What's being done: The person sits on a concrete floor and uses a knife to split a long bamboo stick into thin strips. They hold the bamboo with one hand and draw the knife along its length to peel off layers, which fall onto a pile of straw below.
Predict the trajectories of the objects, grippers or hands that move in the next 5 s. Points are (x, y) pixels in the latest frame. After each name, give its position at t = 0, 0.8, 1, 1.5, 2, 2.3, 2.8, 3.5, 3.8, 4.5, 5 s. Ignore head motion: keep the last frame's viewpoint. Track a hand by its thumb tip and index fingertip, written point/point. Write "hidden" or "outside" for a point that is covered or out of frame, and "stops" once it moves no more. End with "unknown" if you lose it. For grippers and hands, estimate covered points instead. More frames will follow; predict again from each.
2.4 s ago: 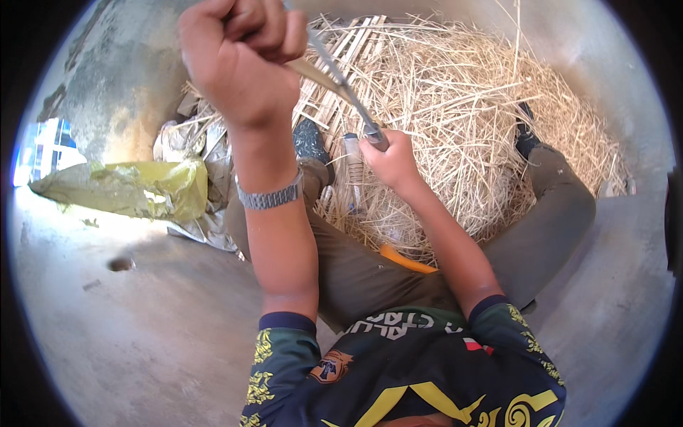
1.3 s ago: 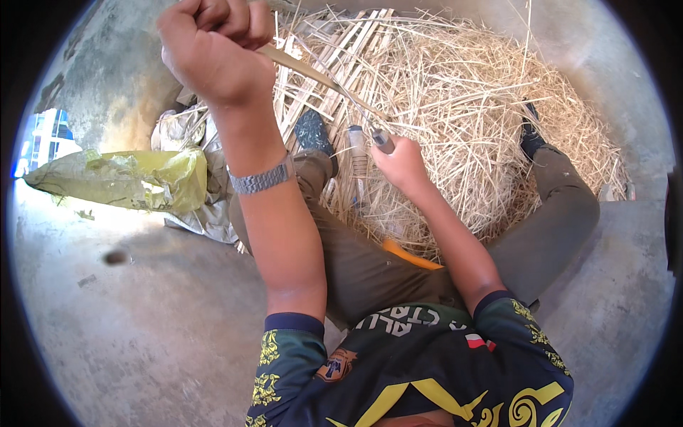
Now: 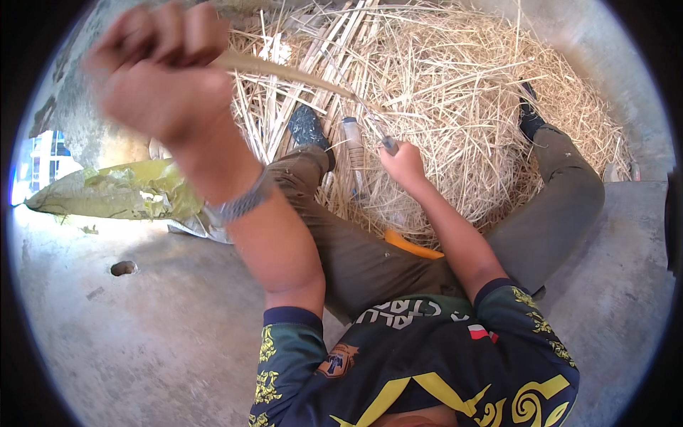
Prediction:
long bamboo strip: (283, 72) (255, 142) (247, 147) (225, 163) (208, 164) (201, 157) (191, 158) (186, 158) (171, 166) (183, 155) (172, 166)
long steel knife: (378, 128) (404, 140) (401, 139) (392, 147) (394, 147) (393, 144) (395, 145) (415, 164) (395, 156) (400, 160) (402, 151)
right hand: (384, 152)/(387, 159) (398, 175)/(404, 180) (400, 176)/(405, 181) (400, 179)/(405, 182) (401, 180)/(406, 183) (401, 179)/(406, 182) (401, 180)/(406, 183) (419, 183)/(427, 182) (415, 191)/(422, 192) (419, 197)/(423, 197) (413, 178)/(416, 185)

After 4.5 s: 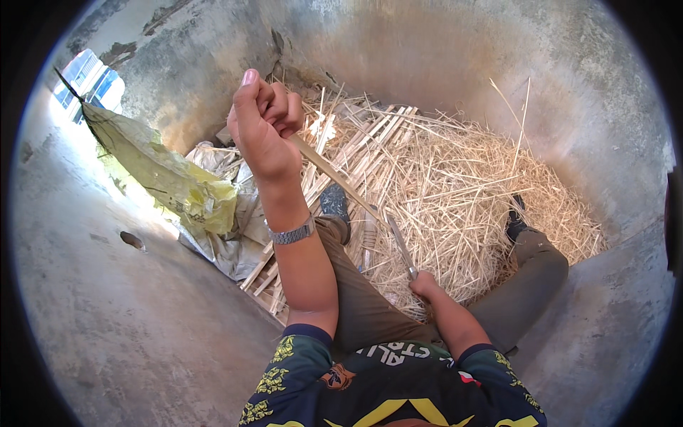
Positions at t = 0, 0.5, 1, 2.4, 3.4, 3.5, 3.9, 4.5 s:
long bamboo strip: (324, 165) (337, 165) (348, 169) (390, 157) (378, 153) (373, 152) (378, 155) (395, 155)
long steel knife: (403, 250) (408, 241) (422, 207) (409, 211) (398, 223) (403, 213) (398, 211) (396, 201)
left hand: (245, 73)/(256, 113) (275, 73)/(308, 102) (185, 110)/(256, 124) (304, 68)/(343, 99) (289, 68)/(330, 98) (285, 72)/(327, 99) (291, 84)/(332, 101) (342, 86)/(366, 105)
right hand: (413, 283)/(416, 284) (413, 265)/(414, 271) (415, 247)/(418, 257) (408, 246)/(410, 256) (402, 259)/(403, 267) (407, 251)/(410, 260) (402, 250)/(404, 258) (401, 244)/(402, 254)

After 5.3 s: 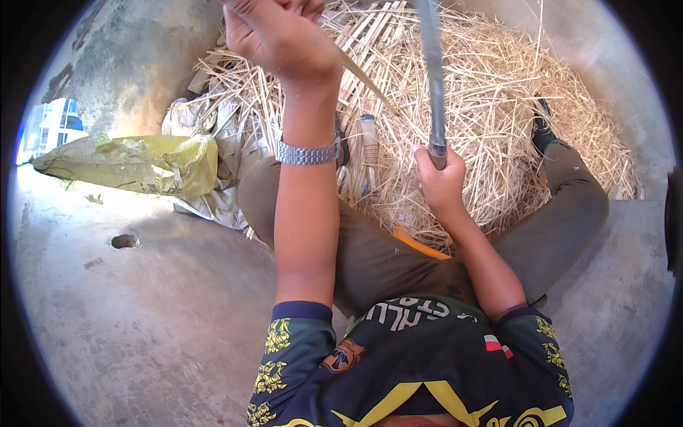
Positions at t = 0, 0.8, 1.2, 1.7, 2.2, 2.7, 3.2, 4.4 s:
long bamboo strip: (352, 67) (375, 82) (335, 52) (348, 50) (346, 47) (355, 57) (349, 59) (335, 47)
long steel knife: (435, 91) (405, 133) (425, 96) (420, 105) (406, 128) (416, 148) (470, 89) (445, 95)
left hand: outside/(279, 9) outside (181, 4)/(244, 6) outside outside outside outside/(267, 19) outside/(266, 7)
right hand: (417, 150)/(423, 166) (415, 166)/(418, 174) (419, 145)/(423, 154) (425, 153)/(427, 164) (419, 168)/(423, 175) (424, 175)/(425, 181) (436, 138)/(440, 147) (434, 141)/(436, 147)

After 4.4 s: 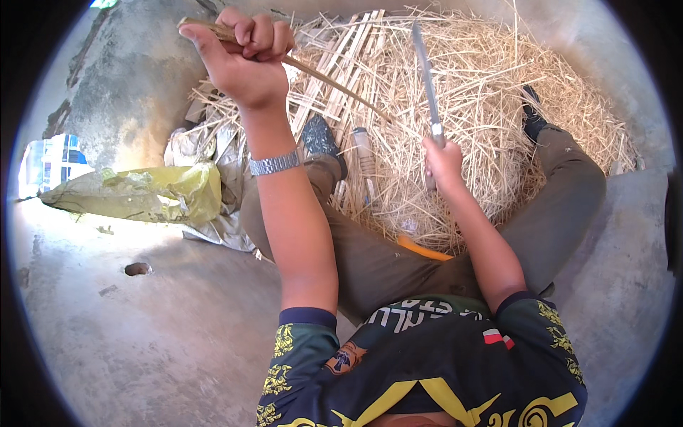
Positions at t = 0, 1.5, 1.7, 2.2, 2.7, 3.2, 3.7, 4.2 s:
long bamboo strip: (309, 70) (322, 86) (330, 88) (327, 85) (325, 83) (224, 121) (249, 98) (217, 136)
long steel knife: (431, 98) (457, 79) (412, 142) (432, 70) (409, 140) (410, 136) (432, 114) (437, 120)
left hand: (172, 39)/(243, 41) (190, 9)/(259, 29) outside/(278, 14) outside/(280, 20) (226, 2)/(283, 18) (36, 227)/(78, 175) (77, 189)/(113, 146) (57, 279)/(79, 231)
right hand: (426, 146)/(429, 151) (416, 133)/(423, 147) (425, 176)/(431, 184) (422, 120)/(429, 132) (413, 167)/(416, 168) (423, 169)/(429, 175) (424, 151)/(428, 155) (425, 151)/(428, 153)

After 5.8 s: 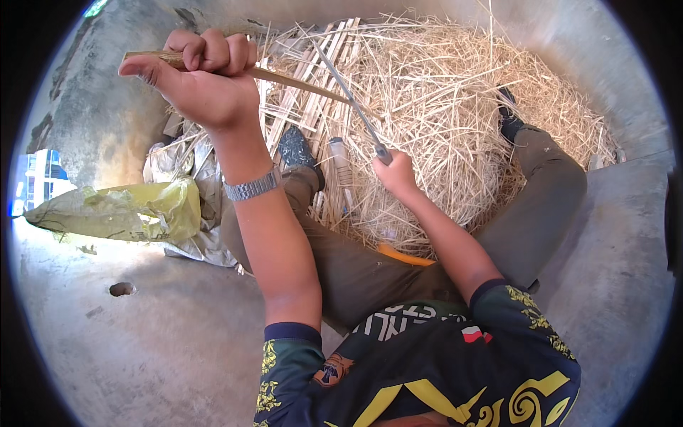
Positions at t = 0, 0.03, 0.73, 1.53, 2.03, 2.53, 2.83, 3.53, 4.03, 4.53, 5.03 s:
long bamboo strip: (283, 80) (282, 81) (214, 164) (216, 140) (264, 98) (270, 96) (278, 91) (285, 91) (291, 82) (298, 90) (288, 84)
long steel knife: (361, 113) (365, 120) (394, 144) (375, 131) (366, 154) (371, 161) (342, 130) (384, 169) (387, 162) (368, 148) (380, 153)
right hand: (379, 167)/(381, 171) (380, 168)/(383, 171) (395, 169)/(399, 177) (378, 171)/(383, 175) (377, 178)/(382, 183) (379, 182)/(384, 186) (362, 171)/(365, 171) (388, 186)/(390, 191) (394, 185)/(397, 190) (378, 184)/(382, 190) (388, 186)/(388, 192)

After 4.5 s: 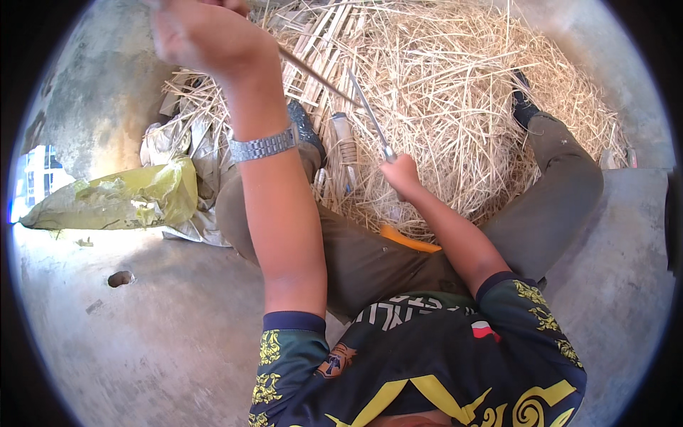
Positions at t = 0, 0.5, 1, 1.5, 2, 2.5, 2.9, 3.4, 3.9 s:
long bamboo strip: (296, 61) (284, 55) (276, 70) (271, 77) (271, 72) (232, 112) (215, 156) (201, 212) (202, 246)
long steel knife: (375, 124) (387, 129) (384, 137) (387, 135) (385, 143) (370, 136) (363, 129) (342, 154) (316, 127)
left hand: (131, 5)/outside (124, 24)/(180, 12) (111, 53)/(165, 40) (108, 74)/(151, 53) (104, 73)/(147, 50) (36, 202)/(58, 158) unknown
right hand: (384, 162)/(388, 168) (395, 164)/(395, 170) (387, 167)/(390, 172) (390, 166)/(395, 173) (390, 171)/(393, 175) (376, 163)/(380, 165) (376, 159)/(378, 161) (376, 175)/(376, 175) (361, 164)/(366, 169)

